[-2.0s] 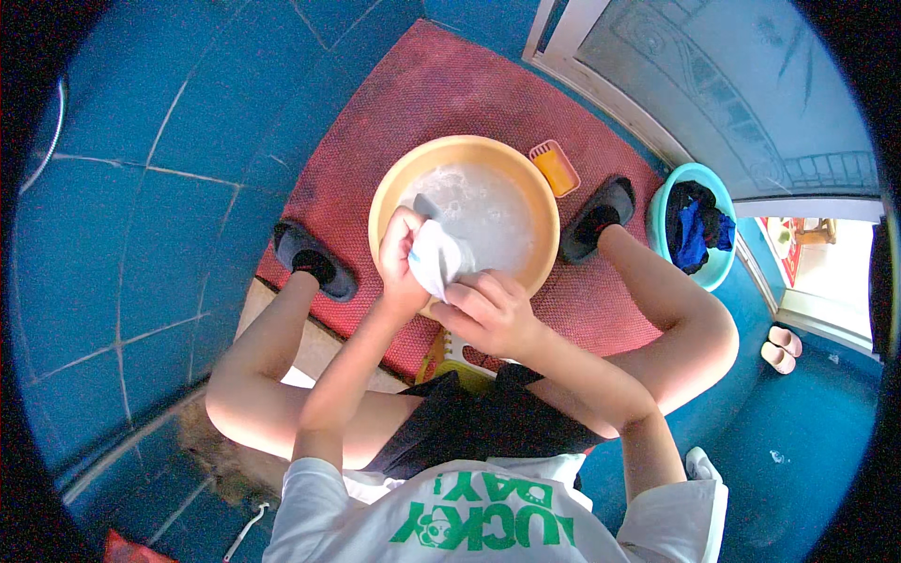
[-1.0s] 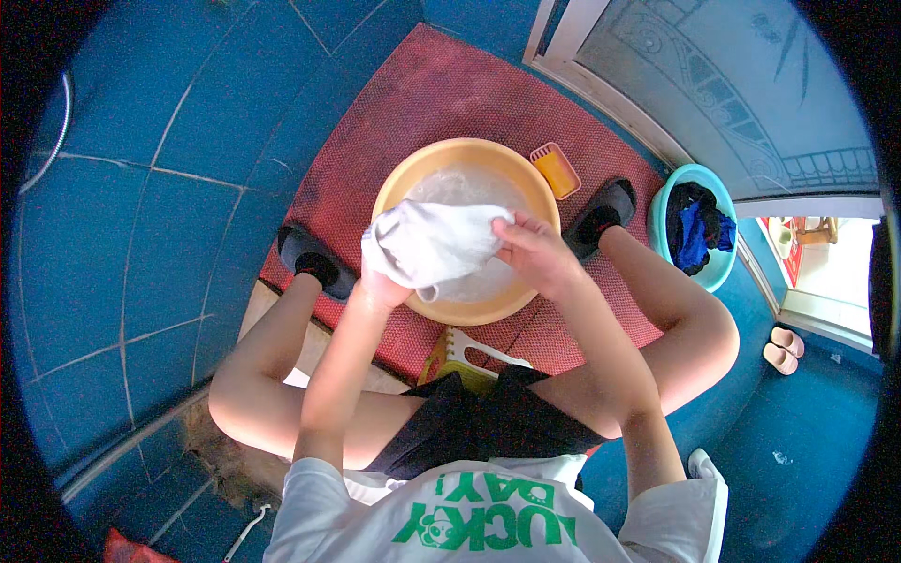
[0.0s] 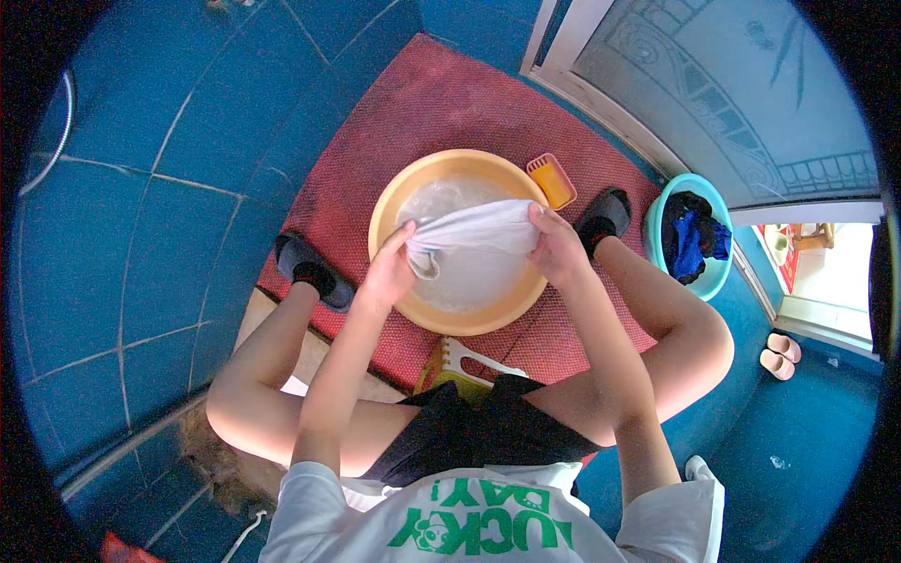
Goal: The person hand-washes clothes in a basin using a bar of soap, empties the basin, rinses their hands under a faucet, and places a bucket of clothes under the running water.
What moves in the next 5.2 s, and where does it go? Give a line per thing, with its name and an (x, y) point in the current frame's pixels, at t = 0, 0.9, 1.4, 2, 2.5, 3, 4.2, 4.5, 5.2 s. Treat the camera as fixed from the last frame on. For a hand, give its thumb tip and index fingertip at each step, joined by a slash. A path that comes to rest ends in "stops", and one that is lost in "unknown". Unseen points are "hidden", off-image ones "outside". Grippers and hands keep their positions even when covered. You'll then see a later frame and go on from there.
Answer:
white socks: (472, 234) (465, 253) (482, 253) (449, 259) (458, 259) (451, 266) (458, 250) (458, 246) (477, 247)
left hand: (409, 221)/(430, 218) (451, 278)/(462, 257) (424, 242)/(448, 214) (420, 246)/(422, 225) (439, 247)/(440, 241) (432, 286)/(432, 267) (455, 261)/(456, 243) (437, 237)/(452, 242) (428, 223)/(468, 222)
right hand: (534, 206)/(521, 201) (479, 242)/(476, 249) (475, 250)/(471, 232) (474, 261)/(480, 257) (457, 276)/(461, 249) (470, 267)/(476, 255) (472, 255)/(479, 246) (472, 256)/(475, 241) (521, 228)/(508, 174)

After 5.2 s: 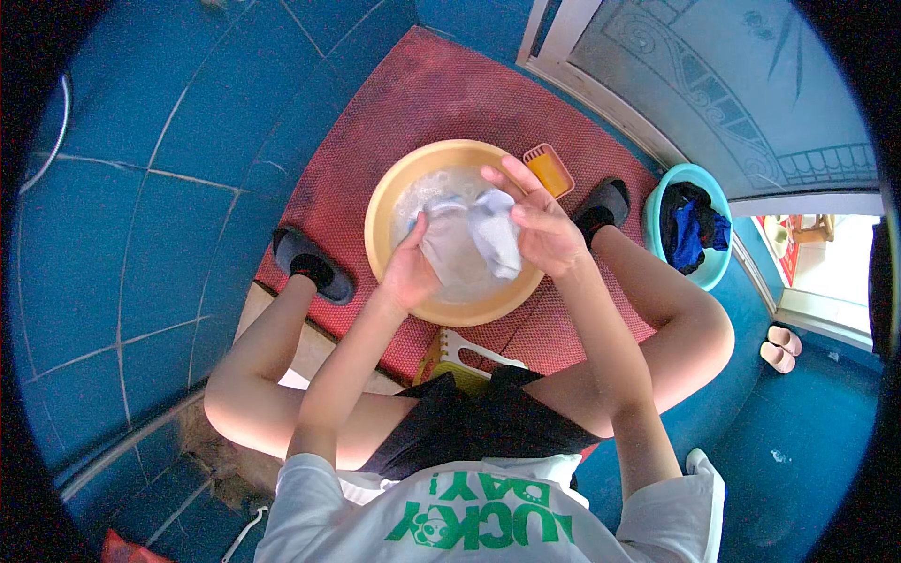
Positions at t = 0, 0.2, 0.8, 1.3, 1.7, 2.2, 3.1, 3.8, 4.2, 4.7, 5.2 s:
white socks: (472, 235) (473, 246) (459, 224) (467, 229) (443, 224) (432, 203) (437, 225) (429, 240) (403, 255) (430, 255) (437, 241)
left hand: (423, 212)/(463, 210) (438, 221)/(473, 218) (416, 208)/(444, 202) (445, 228)/(466, 223) (414, 207)/(427, 194) (401, 192)/(425, 181) (414, 248)/(471, 229) (418, 241)/(427, 230) (391, 255)/(401, 245) (425, 260)/(429, 253) (438, 253)/(437, 239)
right hand: (515, 215)/(502, 161) (489, 227)/(483, 189) (490, 217)/(478, 206) (485, 210)/(484, 205) (473, 226)/(467, 237) (462, 216)/(456, 206) (425, 220)/(430, 211) (551, 164)/(555, 157) (545, 197)/(556, 179) (544, 190)/(555, 169) (564, 176)/(571, 177)

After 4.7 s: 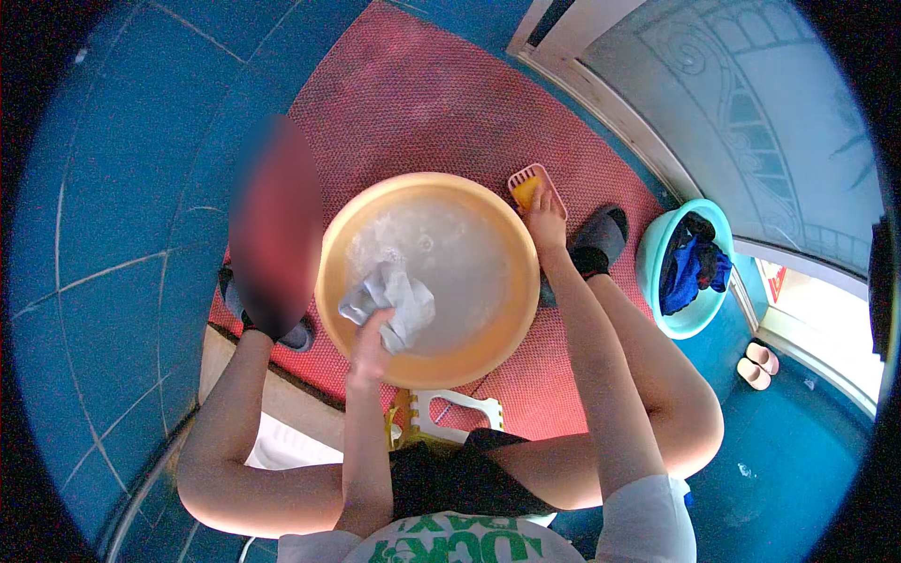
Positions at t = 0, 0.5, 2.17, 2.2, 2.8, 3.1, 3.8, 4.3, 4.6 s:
white socks: (393, 301) (400, 296) (421, 343) (420, 345) (355, 309) (360, 313) (391, 307) (375, 299) (360, 298)
yellow soap bar: (528, 194) (542, 195) (399, 316) (394, 316) (329, 344) (334, 348) (355, 338) (379, 366) (400, 362)
left hand: (388, 311)/(392, 296) (402, 314)/(400, 290) (357, 319)/(389, 285) (354, 320)/(388, 286) (288, 345)/(318, 299) (292, 347)/(323, 304) (310, 337)/(346, 294) (311, 337)/(373, 304) (317, 338)/(380, 302)
right hand: (526, 206)/(542, 183) (551, 191)/(558, 192) (422, 298)/(414, 269) (405, 315)/(397, 282) (416, 339)/(411, 329) (424, 343)/(418, 339) (442, 343)/(450, 316) (376, 392)/(397, 339) (400, 368)/(403, 324)

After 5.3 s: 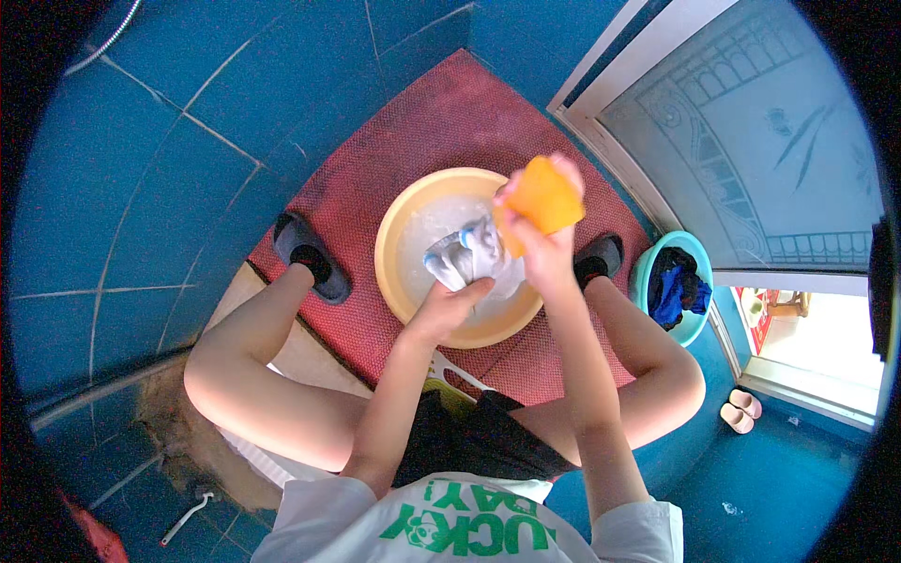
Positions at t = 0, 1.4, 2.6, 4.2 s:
yellow soap bar: (539, 204) (481, 263) (553, 264) (475, 296)
left hand: (490, 283)/(484, 247) (493, 289)/(490, 258) (439, 249)/(470, 238) (462, 265)/(482, 259)
right hand: (511, 215)/(551, 160) (450, 281)/(445, 266) (532, 256)/(565, 233) (462, 299)/(459, 289)

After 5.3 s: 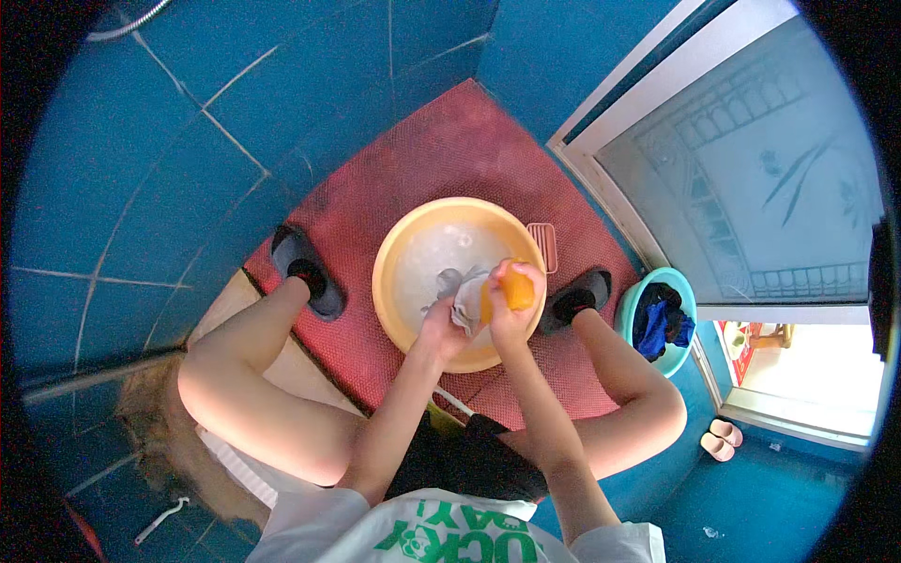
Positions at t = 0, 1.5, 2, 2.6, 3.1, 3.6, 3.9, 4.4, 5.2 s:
white socks: (465, 296) (448, 289) (444, 300) (430, 286) (424, 310) (438, 317) (437, 302) (409, 268) (440, 267)
yellow soap bar: (508, 293) (477, 296) (479, 296) (521, 263) (538, 250) (530, 246) (538, 247) stops
left hand: (454, 291)/(472, 285) (451, 295)/(471, 288) (444, 291)/(463, 286) (426, 285)/(436, 287) (417, 296)/(428, 309) (434, 307)/(439, 308) (447, 308)/(442, 301) (413, 276)/(433, 270) (450, 280)/(457, 272)
right hand: (489, 287)/(509, 270) (456, 297)/(463, 284) (450, 304)/(462, 281) (511, 258)/(533, 233) (530, 252)/(547, 238) (527, 254)/(541, 238) (524, 241)/(531, 224) (418, 301)/(439, 272) (470, 293)/(462, 291)

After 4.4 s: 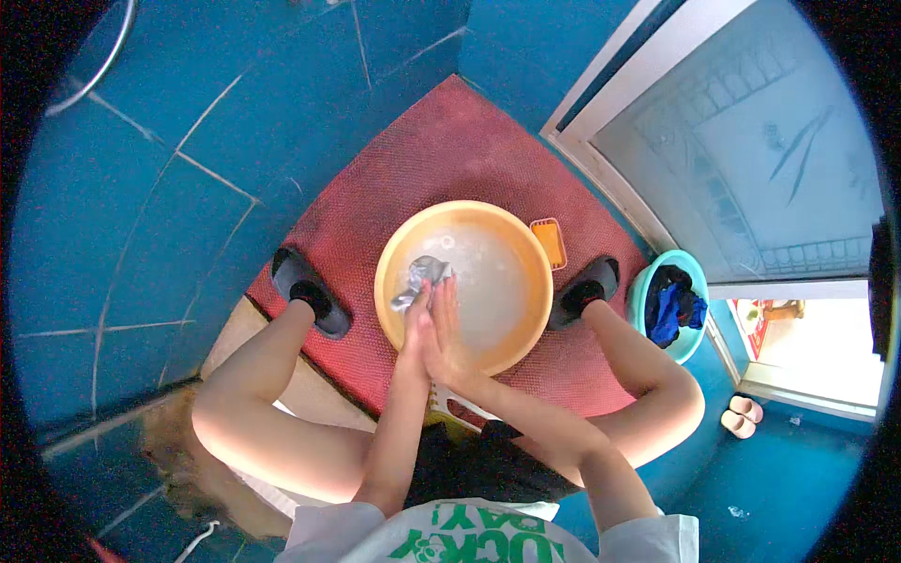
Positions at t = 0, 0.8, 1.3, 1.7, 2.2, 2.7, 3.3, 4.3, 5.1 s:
white socks: (421, 280) (453, 276) (475, 293) (476, 297) (498, 312) (460, 301) (466, 291) (468, 302) (480, 289)
left hand: (426, 287)/(446, 278) (464, 289)/(470, 280) (469, 290)/(479, 281) (479, 296)/(482, 283) (451, 288)/(484, 286) (430, 282)/(458, 275) (449, 292)/(468, 288) (470, 300)/(483, 300) (476, 300)/(496, 295)
right hand: (433, 313)/(451, 282) (485, 300)/(477, 298) (518, 287)/(517, 288) (524, 293)/(507, 292) (523, 283)/(516, 284) (474, 318)/(478, 322) (465, 300)/(471, 301) (471, 318)/(473, 312) (473, 296)/(479, 295)

